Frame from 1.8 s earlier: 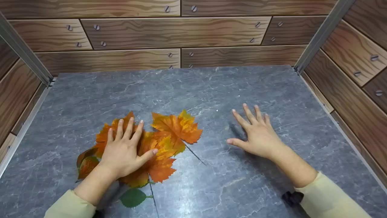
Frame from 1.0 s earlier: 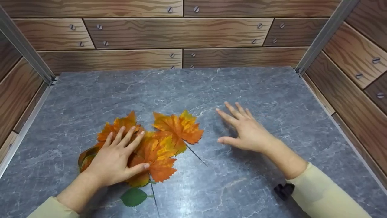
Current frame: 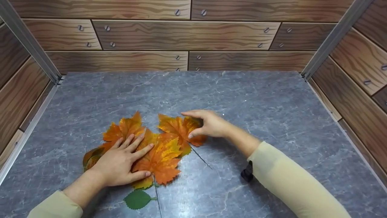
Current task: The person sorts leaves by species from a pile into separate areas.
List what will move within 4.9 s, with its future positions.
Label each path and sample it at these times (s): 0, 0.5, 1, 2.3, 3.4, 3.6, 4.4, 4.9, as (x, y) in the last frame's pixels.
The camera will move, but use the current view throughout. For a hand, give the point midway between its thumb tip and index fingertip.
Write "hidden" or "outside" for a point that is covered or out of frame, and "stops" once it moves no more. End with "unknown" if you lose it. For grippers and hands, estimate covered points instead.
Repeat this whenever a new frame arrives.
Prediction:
orange maple leaf: (182, 131) (181, 131) (180, 130) (243, 99) (252, 98) (249, 98) (248, 96) (250, 95)
right hand: (191, 127) (189, 129) (190, 128) (249, 100) (260, 96) (261, 95) (258, 104) (259, 103)

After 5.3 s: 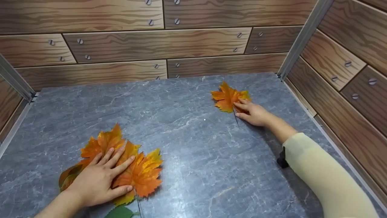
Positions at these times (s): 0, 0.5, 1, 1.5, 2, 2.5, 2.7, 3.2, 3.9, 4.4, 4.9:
orange maple leaf: (136, 174) (136, 174) (136, 174) (136, 174) (135, 171) (133, 164) (131, 158) (170, 132) (192, 92) (194, 100) (193, 101)

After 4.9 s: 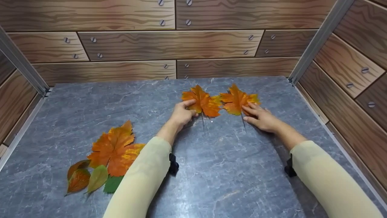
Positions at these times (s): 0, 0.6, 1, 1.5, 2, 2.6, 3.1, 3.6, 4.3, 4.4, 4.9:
orange maple leaf: (114, 150) (114, 150) (114, 150) (114, 150) (114, 150) (114, 150) (114, 150) (111, 153) (109, 149) (108, 148) (107, 141)
left hand: (201, 109) (202, 110) (200, 111) (192, 109) (158, 114) (113, 133) (113, 141) (119, 146) (117, 149) (116, 149) (116, 137)

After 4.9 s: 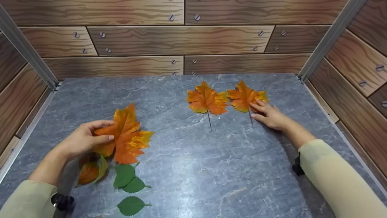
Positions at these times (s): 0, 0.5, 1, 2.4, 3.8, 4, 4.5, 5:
orange maple leaf: (122, 135) (132, 116) (147, 92) (169, 99) (165, 101) stops
left hand: (124, 132) (130, 115) (148, 100) (169, 105) (165, 105) (164, 105) (158, 107) (151, 110)

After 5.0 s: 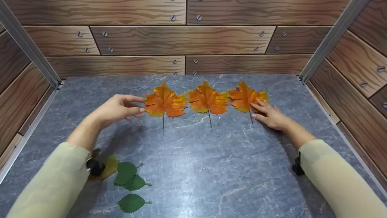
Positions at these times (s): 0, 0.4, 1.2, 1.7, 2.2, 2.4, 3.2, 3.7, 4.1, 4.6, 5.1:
small brown oval leaf: (88, 157) (88, 157) (88, 157) (92, 156) (93, 154) (98, 143) (164, 136) (165, 139) (169, 138) (206, 134) (219, 135)
left hand: (152, 109) (137, 118) (93, 141) (101, 155) (105, 154) (111, 143) (173, 136) (175, 137) (178, 136) (212, 134) (225, 134)

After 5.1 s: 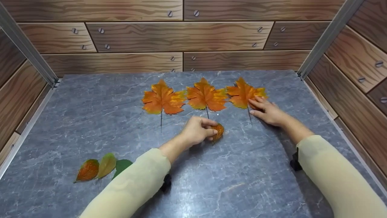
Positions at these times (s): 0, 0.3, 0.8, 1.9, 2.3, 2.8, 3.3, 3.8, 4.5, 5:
left hand: (223, 131) (223, 131) (222, 131) (226, 133) (226, 132) (226, 132) (226, 132) (221, 126) (166, 121) (109, 145)

